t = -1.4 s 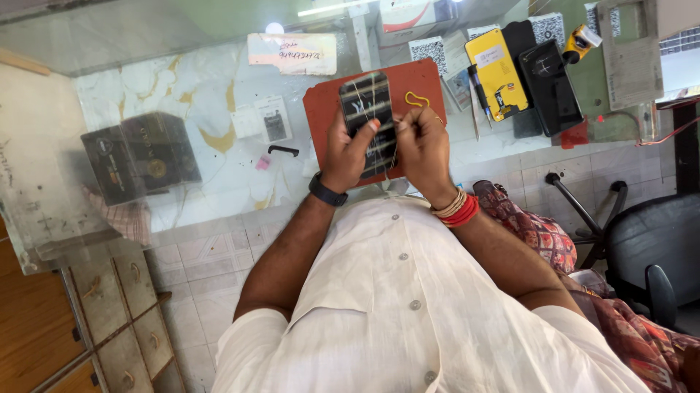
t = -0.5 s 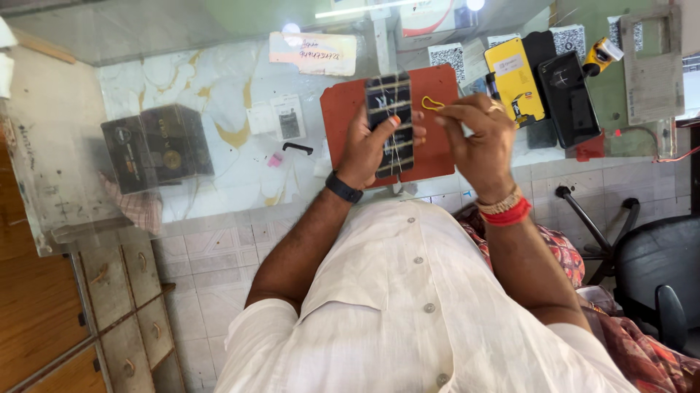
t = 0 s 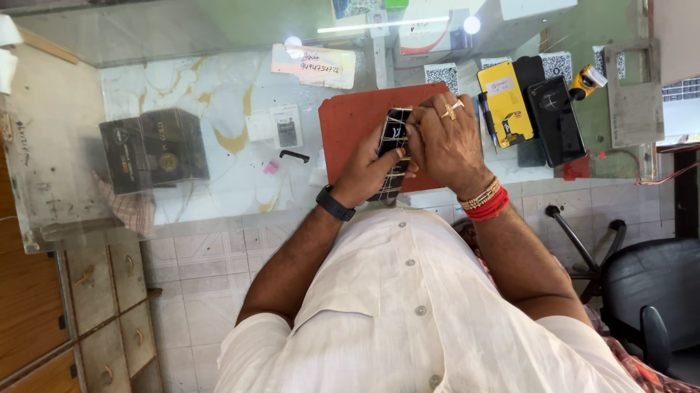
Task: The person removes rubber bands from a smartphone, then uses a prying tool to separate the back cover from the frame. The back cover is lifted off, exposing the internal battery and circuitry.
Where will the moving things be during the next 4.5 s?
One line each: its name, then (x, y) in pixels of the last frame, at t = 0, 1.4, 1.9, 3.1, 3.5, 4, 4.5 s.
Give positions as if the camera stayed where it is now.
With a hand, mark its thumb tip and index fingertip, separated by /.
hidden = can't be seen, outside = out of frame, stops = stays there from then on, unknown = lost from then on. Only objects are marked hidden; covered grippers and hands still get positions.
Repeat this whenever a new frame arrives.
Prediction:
black smartphone: (392, 153) (393, 172) (393, 168) (392, 106) (396, 105) (382, 100) (397, 118)
thin tan rubber band: (400, 122) (418, 129) (439, 124) hidden hidden hidden hidden
left hand: (402, 151)/(408, 121) (399, 173)/(415, 149) (396, 178)/(416, 135) (390, 108)/(391, 74) (407, 121)/(385, 68) (387, 115)/(387, 76) (374, 108)/(416, 118)
right hand: (408, 125)/(414, 121) (435, 122)/(433, 124) (447, 117)/(446, 116) (396, 148)/(401, 143) (404, 155)/(406, 151) (407, 165)/(405, 163) (427, 136)/(427, 130)

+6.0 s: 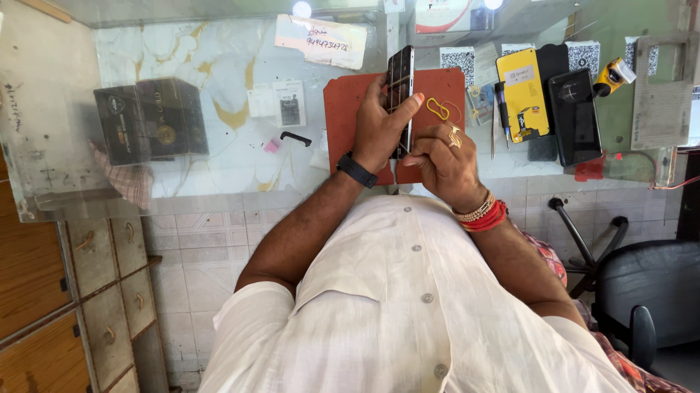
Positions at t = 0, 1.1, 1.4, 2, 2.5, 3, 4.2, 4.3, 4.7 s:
black smartphone: (400, 102) (381, 95) (385, 113) (405, 139) (423, 129) (423, 133) (391, 129) (386, 124) (398, 125)
thin tan rubber band: hidden hidden hidden (416, 122) (437, 130) (452, 122) (442, 121) (454, 112) hidden
left hand: (417, 97)/(399, 76) (388, 90)/(387, 65) (370, 105)/(412, 83) (401, 122)/(428, 114) (425, 140)/(435, 109) (422, 152)/(430, 107) (374, 109)/(414, 135) (367, 101)/(411, 128) (383, 104)/(414, 112)
right hand: (401, 155)/(417, 152) (406, 181)/(403, 177) (444, 142)/(448, 134) (424, 126)/(427, 121) (438, 133)/(442, 133) (465, 123)/(461, 125) (452, 112)/(457, 110) (462, 113)/(466, 108) (407, 135)/(407, 129)

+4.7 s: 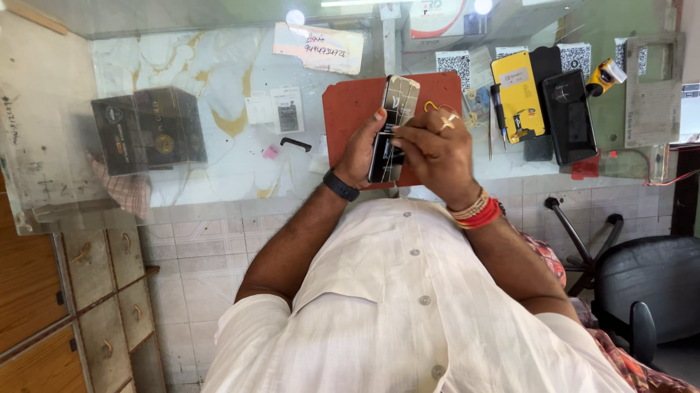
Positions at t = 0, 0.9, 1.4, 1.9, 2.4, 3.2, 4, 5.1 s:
black smartphone: (393, 129) (387, 114) (374, 98) (399, 115) (369, 104) (393, 132) (397, 139) (402, 132)
bunch of thin rubber bands: hidden hidden hidden hidden (398, 134) hidden (420, 155) (430, 130)
left hand: (377, 109)/(408, 115) (402, 99)/(388, 80) (371, 73)/(385, 81) (408, 98)/(400, 77) (356, 81)/(393, 76) (381, 113)/(414, 106) (409, 144)/(413, 101) (400, 130)/(411, 123)
right hand: (401, 138)/(402, 132) (381, 181)/(404, 162) (391, 159)/(393, 152) (404, 137)/(417, 133) (401, 171)/(402, 170) (411, 120)/(415, 123) (413, 115)/(414, 120) (455, 93)/(443, 97)

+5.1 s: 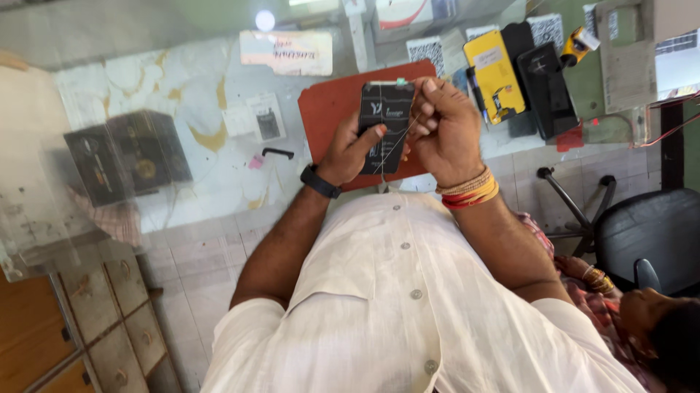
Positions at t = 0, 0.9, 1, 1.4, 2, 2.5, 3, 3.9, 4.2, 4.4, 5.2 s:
black smartphone: (384, 127) (337, 87) (328, 84) (380, 127) (395, 130) (385, 149) (372, 107) (360, 109) stops
bunch of thin rubber bands: (411, 122) (376, 121) (373, 102) (416, 102) hidden hidden hidden hidden hidden hidden hidden
left hand: (382, 126)/(392, 116) (328, 81)/(344, 69) (324, 78)/(340, 67) (378, 122)/(395, 108) (385, 141)/(397, 114) (386, 160)/(393, 129) (382, 111)/(364, 78) (381, 113)/(359, 87) stops
right hand: (431, 82)/(419, 87) (388, 121)/(386, 124) (389, 120)/(389, 122) (423, 70)/(422, 74) (418, 141)/(415, 117) (414, 143)/(417, 138) (397, 135)/(406, 121) (396, 143)/(396, 141) stops

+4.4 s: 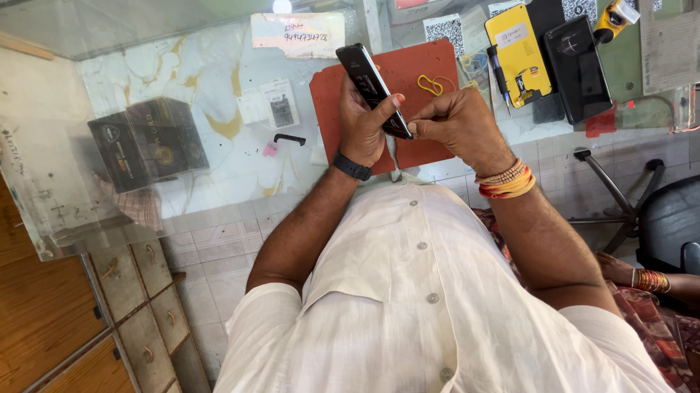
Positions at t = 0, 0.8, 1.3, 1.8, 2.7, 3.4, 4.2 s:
black smartphone: (374, 91) (374, 91) (355, 90) (505, 105) outside outside outside
left hand: (399, 97)/(376, 69) (398, 96)/(373, 68) (372, 93)/(354, 66) (523, 116)/(516, 76) outside outside outside
right hand: (412, 128)/(413, 123) (411, 124)/(411, 124) (461, 175)/(456, 175) outside outside outside outside

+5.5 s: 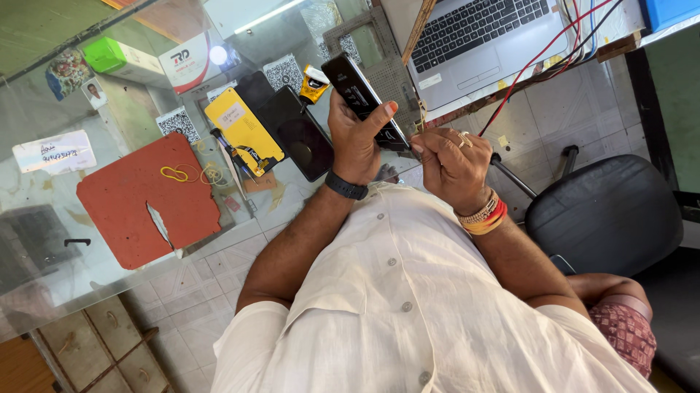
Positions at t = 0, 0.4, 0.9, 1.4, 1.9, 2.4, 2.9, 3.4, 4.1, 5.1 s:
black smartphone: (365, 102) (370, 103) (374, 106) (377, 107) (371, 104) (262, 141) (99, 223) (63, 229) (75, 170) (23, 196)
left hand: (390, 106)/(365, 85) (391, 105)/(370, 88) (396, 113)/(377, 84) (403, 113)/(379, 88) (400, 107)/(372, 86) (293, 137)/(258, 123) (126, 215)/(93, 212) (83, 225)/(54, 222) (97, 169)/(62, 158) (28, 198)/(24, 176)
right hand: (418, 138)/(421, 142) (421, 140)/(424, 145) (429, 136)/(426, 144) (432, 140)/(420, 141) (438, 123)/(434, 126) (363, 145)/(359, 139) (173, 231)/(173, 227) (120, 242)/(120, 236) (112, 197)/(108, 195) (124, 162)/(123, 157)

